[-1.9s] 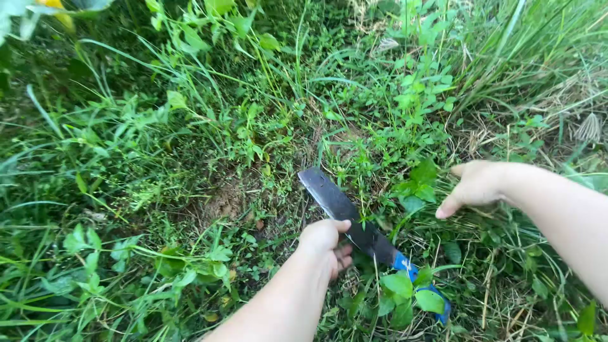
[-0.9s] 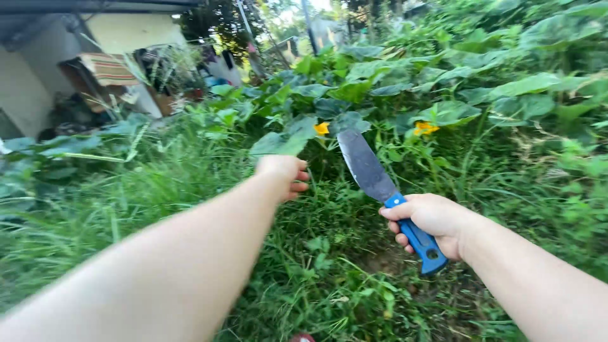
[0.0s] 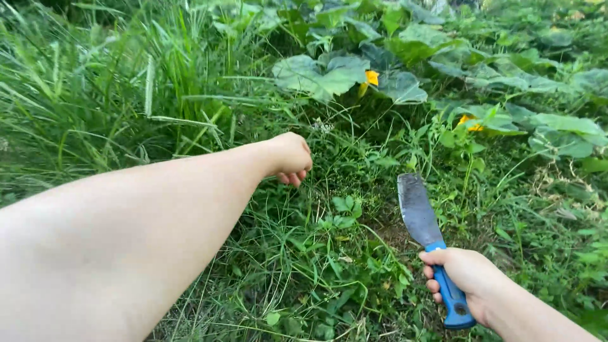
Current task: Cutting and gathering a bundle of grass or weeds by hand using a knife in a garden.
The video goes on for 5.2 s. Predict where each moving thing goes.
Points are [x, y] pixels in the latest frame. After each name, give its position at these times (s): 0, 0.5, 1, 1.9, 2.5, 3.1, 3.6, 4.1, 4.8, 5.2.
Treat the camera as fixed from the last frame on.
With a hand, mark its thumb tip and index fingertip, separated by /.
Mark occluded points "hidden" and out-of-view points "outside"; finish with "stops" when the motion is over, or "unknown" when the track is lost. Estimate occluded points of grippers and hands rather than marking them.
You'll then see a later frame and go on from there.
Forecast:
blue-handled knife: [433, 245] [429, 262] [431, 269] [313, 265] [366, 241] [435, 209] [404, 222] [421, 326] outside outside
bundle of leafy green weeds: hidden hidden [337, 224] [265, 311] [286, 285] [396, 270] [401, 249] [315, 267] [264, 305] [301, 276]
left hand: [308, 167]/[309, 169] [333, 226]/[329, 229] [327, 215]/[331, 218] [258, 253]/[264, 255] [273, 232]/[286, 229] [397, 225]/[399, 230] [398, 168]/[399, 174] [338, 231]/[333, 233] [328, 320]/[324, 318] [316, 227]/[317, 232]
right hand: [424, 256]/[428, 267] [422, 267]/[421, 279] [424, 273]/[426, 283] [337, 280]/[307, 251] [331, 281]/[309, 252] [423, 203]/[416, 217] [387, 257]/[394, 258] [425, 326]/[407, 316] outside outside

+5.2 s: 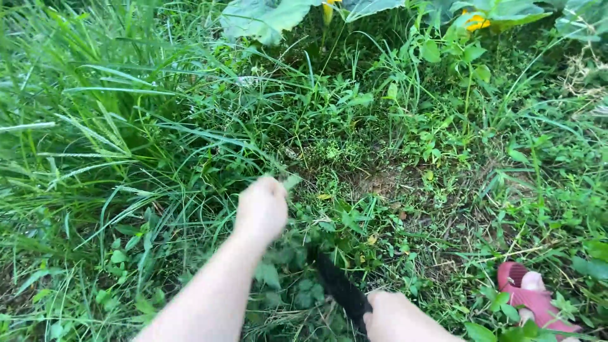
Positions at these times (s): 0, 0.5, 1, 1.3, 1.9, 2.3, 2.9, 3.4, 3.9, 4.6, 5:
blue-handled knife: [361, 312] [431, 237] [402, 268] [375, 263] [343, 234] [363, 237] [441, 222] [441, 224] [443, 210] [385, 271] [386, 273]
bundle of leafy green weeds: [271, 247] [329, 246] [312, 264] [303, 252] [300, 254] [290, 240] [350, 222] [359, 220] [327, 170] [251, 148] [237, 215]
left hand: [278, 192]/[282, 196] [346, 213]/[330, 213] [326, 232]/[323, 234] [309, 224]/[314, 231] [307, 231]/[312, 234] [308, 199]/[311, 202] [364, 194]/[360, 197] [369, 198]/[363, 200] [346, 142]/[345, 149] [289, 102]/[275, 110] [274, 187]/[273, 197]
right hand: [366, 319]/[373, 316] [420, 227]/[420, 237] [400, 266]/[406, 272] [377, 263]/[385, 262] [361, 264]/[361, 258] [364, 239]/[370, 244] [440, 221]/[441, 226] [440, 224]/[445, 227] [438, 208]/[441, 213] [381, 270]/[380, 274] [382, 272]/[385, 278]

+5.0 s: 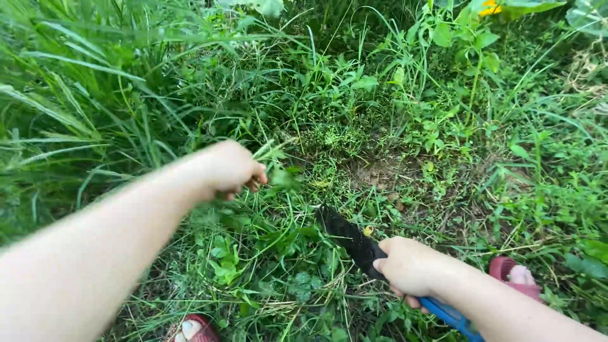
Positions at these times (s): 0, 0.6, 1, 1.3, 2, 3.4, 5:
blue-handled knife: [380, 265] [379, 270] [383, 275] [380, 274] [370, 276] [352, 265] [366, 242]
bundle of leafy green weeds: [223, 199] [275, 158] [198, 141] [248, 210] [255, 162] [249, 244] outside
left hand: [265, 171]/[263, 182] [279, 106]/[287, 115] [277, 132]/[274, 137] [322, 218]/[328, 217] [280, 136]/[272, 145] [291, 239]/[290, 234] outside
right hand: [376, 264]/[378, 270] [375, 271]/[375, 276] [379, 275]/[380, 281] [376, 277]/[376, 281] [375, 280]/[377, 274] [367, 279]/[367, 273] [363, 248]/[365, 257]

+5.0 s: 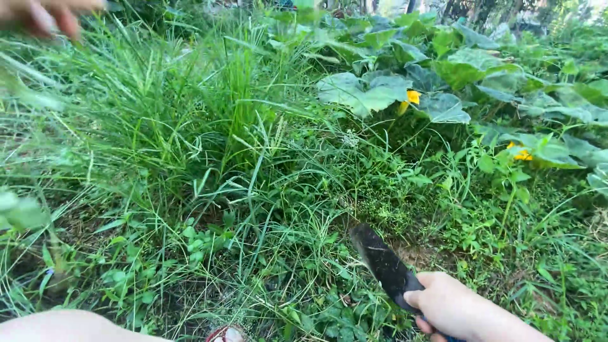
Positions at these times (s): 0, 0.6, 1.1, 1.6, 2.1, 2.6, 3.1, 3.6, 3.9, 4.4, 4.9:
blue-handled knife: [410, 294] [360, 274] [346, 294] [360, 260] [328, 273] [377, 247] [391, 238] [373, 237] [372, 236] [381, 242] [399, 238]
bundle of leafy green weeds: [24, 143] [204, 252] [236, 235] [232, 253] [227, 262] [219, 211] [254, 250] [266, 258] [271, 254] [282, 234] [269, 238]
left hand: [147, 53]/[123, 67] [262, 258]/[265, 275] [275, 222]/[280, 229] [270, 244]/[264, 240] [280, 242]/[275, 242] [267, 213]/[265, 213] [315, 213]/[318, 209] [316, 216]/[322, 208] [325, 211]/[328, 209] [319, 204]/[321, 209] unknown
right hand: [407, 299]/[407, 307] [353, 271]/[347, 235] [346, 297]/[333, 265] [363, 264]/[346, 238] [330, 272]/[316, 246] [373, 251]/[355, 229] [384, 237]/[373, 213] [380, 243]/[367, 214] [379, 243]/[368, 213] [378, 244]/[368, 216] [395, 243]/[376, 217]

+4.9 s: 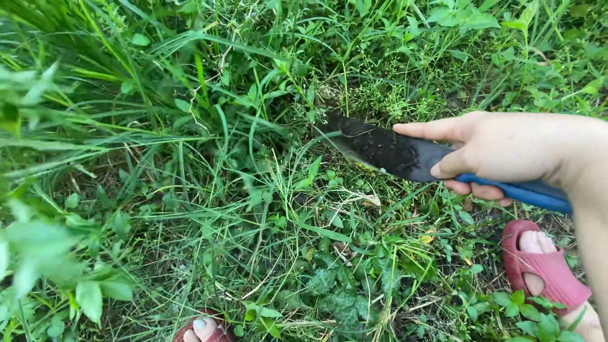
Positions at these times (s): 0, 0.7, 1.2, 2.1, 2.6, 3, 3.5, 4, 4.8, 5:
blue-handled knife: [439, 163] [422, 117] [433, 142] [375, 168] [345, 210] [342, 206] [320, 190] [299, 179] [296, 173] [291, 177]
bundle of leafy green weeds: [231, 186] [215, 192] [189, 166] [163, 170] [187, 217] [187, 211] [194, 207] [165, 178] [187, 216] [181, 207]
right hand: [432, 174]/[395, 128] [410, 125]/[389, 61] [426, 150]/[395, 97] [367, 180]/[339, 133] [341, 212]/[329, 168] [337, 212]/[320, 163] [318, 194]/[300, 149] [316, 190]/[286, 150] [305, 182]/[277, 143] [299, 185]/[275, 144]

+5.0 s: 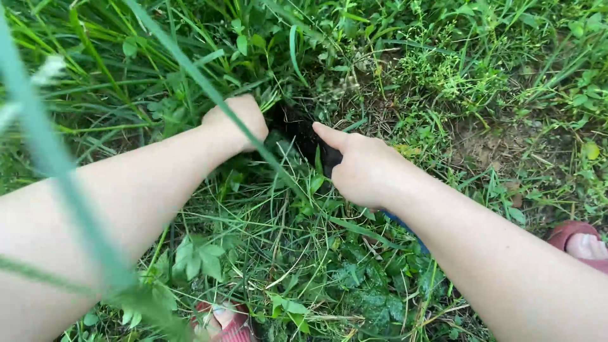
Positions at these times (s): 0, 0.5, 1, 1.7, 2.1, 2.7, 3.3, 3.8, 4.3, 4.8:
blue-handled knife: [331, 160] [305, 164] [382, 151] [383, 145] [348, 187] [303, 195] [287, 179] [325, 203] [341, 214] [370, 181]
bundle of leafy green weeds: [209, 185] [203, 204] [231, 163] [227, 179] [230, 177] [230, 176] [228, 164] [210, 167] [186, 170] [153, 176]
left hand: [256, 125]/[247, 115] [259, 126]/[251, 124] [256, 80]/[262, 87] [238, 101]/[249, 110] [235, 136]/[249, 157] [236, 167]/[243, 175] [225, 162]/[232, 167] unknown
right hand: [340, 170]/[313, 122] [326, 179]/[300, 133] [378, 161]/[355, 113] [377, 153]/[353, 101] [355, 200]/[322, 150] [334, 228]/[302, 167] [316, 210]/[294, 165] [347, 220]/[315, 155] [343, 222]/[338, 231] [353, 181]/[357, 188]

